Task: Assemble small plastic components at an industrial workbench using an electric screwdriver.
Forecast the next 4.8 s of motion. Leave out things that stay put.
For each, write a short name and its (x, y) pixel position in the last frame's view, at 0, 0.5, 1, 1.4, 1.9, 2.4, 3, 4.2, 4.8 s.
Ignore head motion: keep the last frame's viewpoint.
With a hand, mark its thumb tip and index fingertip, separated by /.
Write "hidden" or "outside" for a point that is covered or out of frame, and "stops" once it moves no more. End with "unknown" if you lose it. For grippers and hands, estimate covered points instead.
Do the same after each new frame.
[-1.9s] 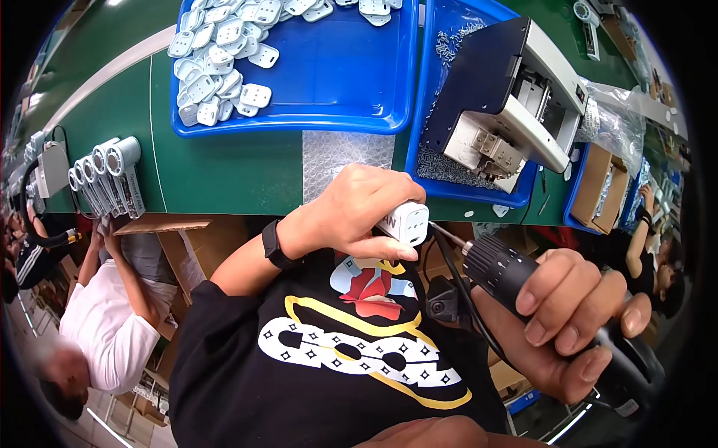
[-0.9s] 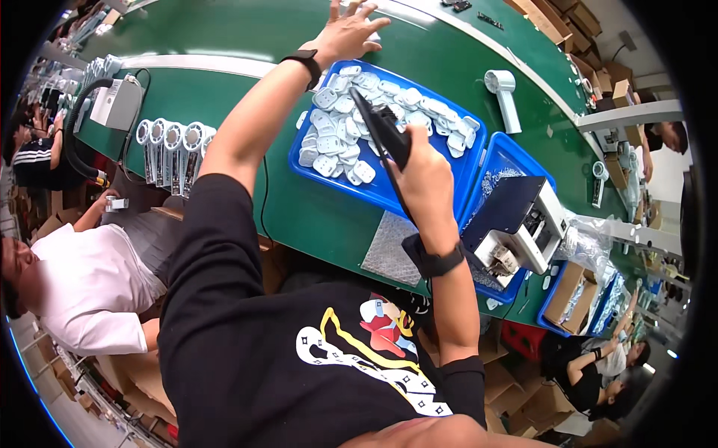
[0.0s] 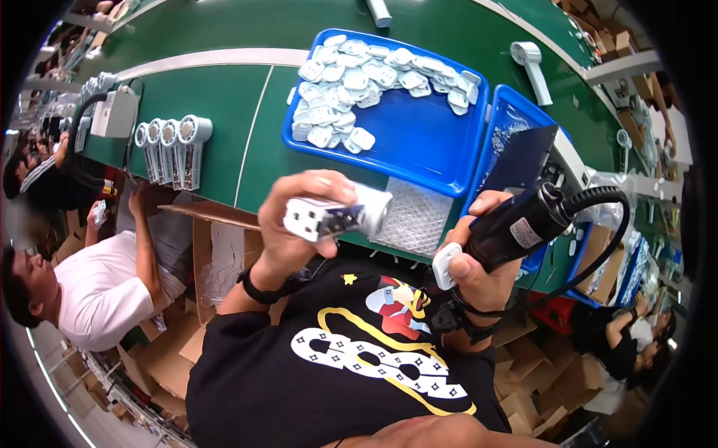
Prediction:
black electric screwdriver: (510, 230) (518, 280) (576, 294) (567, 294) (573, 285) (574, 282) (572, 282) (432, 109) (479, 274)
pale blue handheld fan body: (339, 214) (437, 249) (440, 251) (441, 258) (444, 249) (440, 256) (434, 253) (372, 18) (372, 18)
pale blue handheld fan body: hidden hidden hidden hidden (264, 151) (264, 151) (264, 151) (218, 170) (433, 231)
pale blue plastic end cap: (447, 265) (454, 275) (460, 262) (464, 267) (476, 258) (469, 264) (469, 261) hidden hidden
pale blue plastic end cap: hidden hidden hidden hidden hidden hidden hidden (395, 131) (445, 259)
left hand: (336, 264)/(328, 182) (457, 296)/(461, 259) (461, 290)/(463, 250) (465, 296)/(467, 253) (479, 291)/(475, 246) (473, 291)/(470, 247) (471, 292)/(471, 248) (231, 193)/(199, 180) (453, 277)/(459, 243)
right hand: (446, 256)/(472, 206) (483, 263)/(509, 249) (583, 295)/(593, 270) (588, 334)/(601, 286) (603, 304)/(610, 275) (588, 283)/(598, 261) (598, 307)/(603, 271) (407, 129)/(424, 103) (445, 269)/(473, 254)

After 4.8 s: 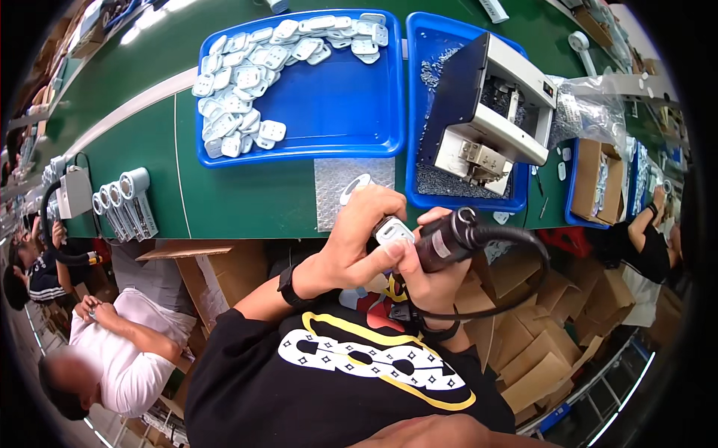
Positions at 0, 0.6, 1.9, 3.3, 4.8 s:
black electric screwdriver: (443, 241) (568, 227) (555, 272) (273, 112) (546, 291)
pale blue handheld fan body: (370, 207) (391, 203) (396, 205) outside outside
pale blue handheld fan body: hidden (151, 186) (151, 186) (151, 186) (378, 212)
pale blue plastic end cap: (394, 235) (421, 222) (431, 221) hidden hidden
left hand: (405, 256)/(405, 213) (419, 205)/(424, 205) (431, 196)/(430, 202) (153, 160)/(126, 160) (424, 262)/(419, 209)
right hand: (402, 245)/(430, 219) (553, 210)/(574, 185) (572, 282)/(600, 243) (278, 126)/(275, 93) (578, 324)/(608, 278)

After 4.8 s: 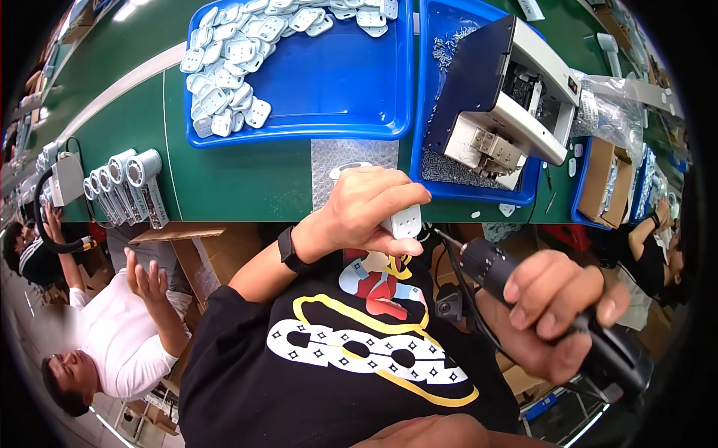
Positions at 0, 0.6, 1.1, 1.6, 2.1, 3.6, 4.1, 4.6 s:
black electric screwdriver: (552, 311) (526, 310) (566, 255) (536, 308) (421, 93) (433, 111) (485, 241) (565, 282)
pale blue handheld fan body: (376, 199) (380, 201) (380, 198) (381, 197) outside outside stops
pale blue handheld fan body: (147, 184) (147, 184) (147, 184) (147, 184) (147, 184) (319, 208) (388, 208) (391, 209)
pale blue plastic end cap: hidden hidden hidden hidden hidden (381, 139) (400, 219) (409, 220)
left hand: (423, 256)/(421, 198) (425, 262)/(421, 195) (418, 271)/(419, 191) (427, 262)/(423, 193) outside (334, 227)/(360, 165) (411, 244)/(412, 203) (412, 268)/(417, 202)
right hand: (580, 355)/(616, 305) (537, 378)/(588, 314) (581, 246)/(594, 217) (546, 361)/(592, 300) (357, 104)/(391, 61) (374, 144)/(396, 90) (437, 241)/(475, 204) (581, 300)/(616, 264)

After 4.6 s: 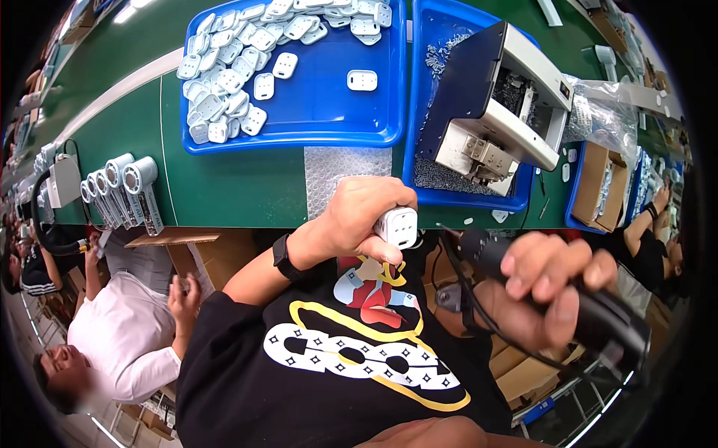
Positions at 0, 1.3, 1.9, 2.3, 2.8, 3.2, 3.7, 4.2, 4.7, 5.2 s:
black electric screwdriver: (555, 289) (570, 290) (552, 305) (551, 278) (344, 71) (338, 66) (353, 173) (437, 209) (568, 256) (513, 320)
pale blue handheld fan body: (381, 217) (384, 214) (385, 216) (377, 216) outside outside stops
pale blue handheld fan body: hidden hidden hidden (147, 189) (147, 189) (149, 185) (192, 248) (361, 201) (369, 203) (376, 204)
pale blue plastic end cap: hidden hidden hidden hidden hidden hidden (316, 215) (386, 220) (393, 222) (407, 223)
left hand: (404, 274)/(408, 209) (405, 283)/(413, 207) (412, 273)/(415, 205) (414, 279)/(413, 212) outside (154, 162)/(123, 150) (203, 251)/(154, 241) (397, 254)/(396, 200) (409, 258)/(403, 202) (418, 265)/(411, 199)
right hand: (571, 307)/(608, 270) (593, 269)/(616, 243) (590, 361)/(621, 300) (580, 320)/(612, 261) (363, 89)/(370, 68) (346, 70)/(352, 56) (317, 220)/(344, 149) (389, 228)/(433, 186) (570, 257)/(595, 225) (515, 401)/(579, 338)

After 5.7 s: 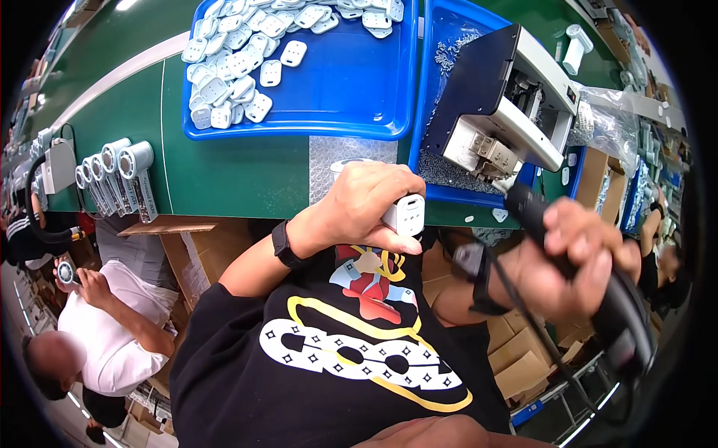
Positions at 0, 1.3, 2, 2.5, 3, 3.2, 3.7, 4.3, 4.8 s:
black electric screwdriver: (583, 271) (397, 59) (285, 41) (443, 231) (552, 282) (587, 216) (549, 307) (573, 222) (576, 260)
pale blue handheld fan body: (379, 197) outside (534, 10) stops
pale blue handheld fan body: (139, 177) (139, 177) (156, 170) (297, 213) (376, 195) (386, 195) (386, 194) (392, 189) (388, 188)
pale blue plastic end cap: hidden hidden hidden (371, 241) (398, 220) (411, 219) (420, 221) (433, 213) (446, 192)
left hand: (420, 262)/(416, 194) outside (164, 203)/(139, 190) (303, 269)/(258, 169) (401, 217)/(411, 193) (410, 213)/(421, 188) (419, 216)/(430, 187) (432, 210)/(442, 183) (446, 189)/(449, 162)
right hand: (598, 248)/(618, 231) (358, 85)/(390, 59) (295, 56)/(303, 35) (376, 246)/(410, 201) (519, 244)/(557, 223) (581, 194)/(599, 186) (553, 373)/(599, 312) (570, 200)/(591, 184) (595, 256)/(614, 225)

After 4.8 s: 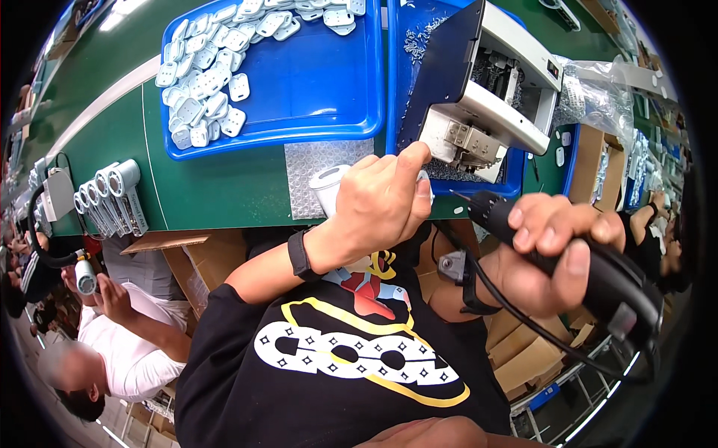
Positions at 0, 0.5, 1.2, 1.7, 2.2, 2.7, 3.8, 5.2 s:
black electric screwdriver: (567, 260) (548, 299) (514, 300) (559, 244) (522, 293) (493, 179) (245, 59) (575, 205)
pale blue handheld fan body: (359, 190) (362, 188) (348, 186) (357, 191) (345, 194) (208, 13) outside hidden
pale blue handheld fan body: hidden (142, 187) (142, 187) (142, 187) (142, 187) (142, 187) (164, 238) (344, 207)
pale blue plastic end cap: (424, 188) (396, 212) (397, 214) (402, 213) (399, 213) hidden hidden hidden
left hand: (425, 185)/(425, 156) (392, 205)/(399, 177) (393, 208)/(402, 180) (392, 207)/(402, 176) (391, 202)/(405, 178) outside (161, 232)/(139, 219) (363, 213)/(381, 187)
right hand: (587, 256)/(611, 218) (590, 373)/(624, 301) (521, 388)/(575, 321) (577, 246)/(595, 206) (543, 360)/(580, 298) (409, 152)/(448, 112) (257, 69)/(244, 40) (581, 200)/(588, 158)

